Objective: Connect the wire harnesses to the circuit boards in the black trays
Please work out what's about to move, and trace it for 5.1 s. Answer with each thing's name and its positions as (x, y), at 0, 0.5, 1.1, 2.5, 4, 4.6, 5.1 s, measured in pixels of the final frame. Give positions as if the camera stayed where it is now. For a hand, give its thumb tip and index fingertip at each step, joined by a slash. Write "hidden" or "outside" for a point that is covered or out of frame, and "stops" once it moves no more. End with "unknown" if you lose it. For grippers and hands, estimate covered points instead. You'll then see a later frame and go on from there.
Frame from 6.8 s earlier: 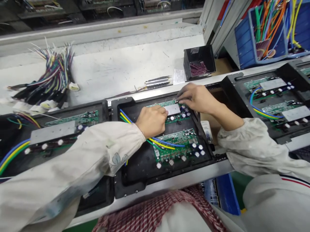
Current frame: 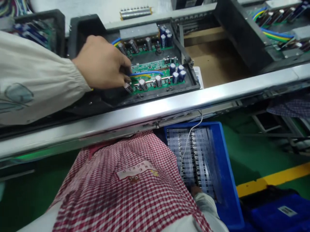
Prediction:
aluminium heat sink bar: hidden hidden hidden (124, 54) (143, 62) (148, 70) (152, 73)
left hand: (128, 72)/(126, 71) (126, 72)/(127, 71) (124, 75)/(125, 80) (105, 64)/(108, 67) (112, 71)/(131, 69) (116, 72)/(133, 71) (120, 76)/(135, 71)

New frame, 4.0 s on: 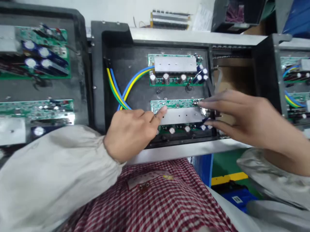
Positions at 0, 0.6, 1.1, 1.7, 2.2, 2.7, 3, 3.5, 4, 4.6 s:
left hand: (150, 119)/(163, 110) (153, 120)/(164, 110) (154, 121)/(165, 110) (155, 121)/(165, 109) (156, 122)/(165, 110) (178, 131)/(178, 118) (178, 127)/(178, 122) (182, 125)/(185, 114) (182, 120)/(184, 116) (182, 119)/(184, 116)
right hand: (208, 121)/(196, 104) (200, 124)/(191, 111) (197, 107)/(197, 110) (193, 123)/(178, 113) (192, 121)/(177, 112) (195, 121)/(180, 108) (210, 123)/(189, 115) (214, 94)/(204, 102) (202, 100)/(191, 108) (203, 101)/(192, 109)

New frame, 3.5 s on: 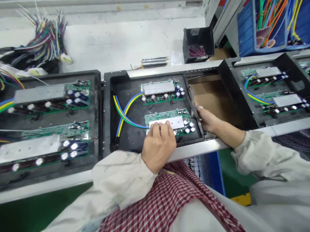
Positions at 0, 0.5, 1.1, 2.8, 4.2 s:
dark metal clamp arm: (193, 103) (193, 103) (193, 103) (193, 103) (181, 122)
left hand: (167, 130)/(169, 121) (168, 127)/(169, 123) (168, 126)/(169, 123) (169, 130)/(168, 124) (140, 96)/(152, 93)
right hand: (196, 104)/(188, 111) (188, 110)/(179, 117) (189, 110)/(180, 118) unknown

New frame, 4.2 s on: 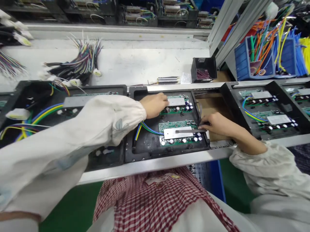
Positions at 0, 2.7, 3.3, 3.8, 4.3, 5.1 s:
black tray with two circuit boards: (166, 121) (124, 132) (110, 131) stops
black tray with two circuit boards: (265, 108) (265, 108) (227, 118) (196, 123) (180, 119) (180, 119)
dark metal clamp arm: (190, 131) (124, 141) stops
thin maroon jumper wires: hidden hidden hidden (134, 78) (110, 74) (112, 99)
left hand: (158, 107)/(167, 105) (50, 70)/(62, 76) unknown
right hand: (200, 126)/(200, 128) (150, 122)/(156, 121) (188, 127)/(191, 134) (155, 132)/(164, 143) (127, 101)/(140, 98) (115, 101)/(116, 102)

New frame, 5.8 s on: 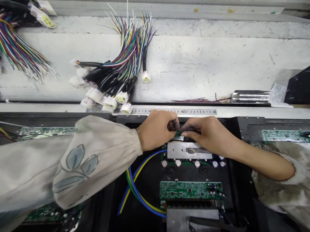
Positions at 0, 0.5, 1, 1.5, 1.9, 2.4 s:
thin maroon jumper wires: (179, 131) (179, 133) (177, 134) (177, 146) (205, 187) (198, 190)
left hand: (173, 132)/(177, 132) (171, 133)/(177, 128) (168, 133)/(176, 129) (162, 140)/(167, 147) (196, 182)/(197, 184) (188, 191)/(193, 190)
right hand: (183, 132)/(181, 134) (185, 134)/(181, 140) (185, 135)/(180, 138) (192, 137)/(185, 141) (207, 197)/(206, 198) (205, 194)/(198, 192)

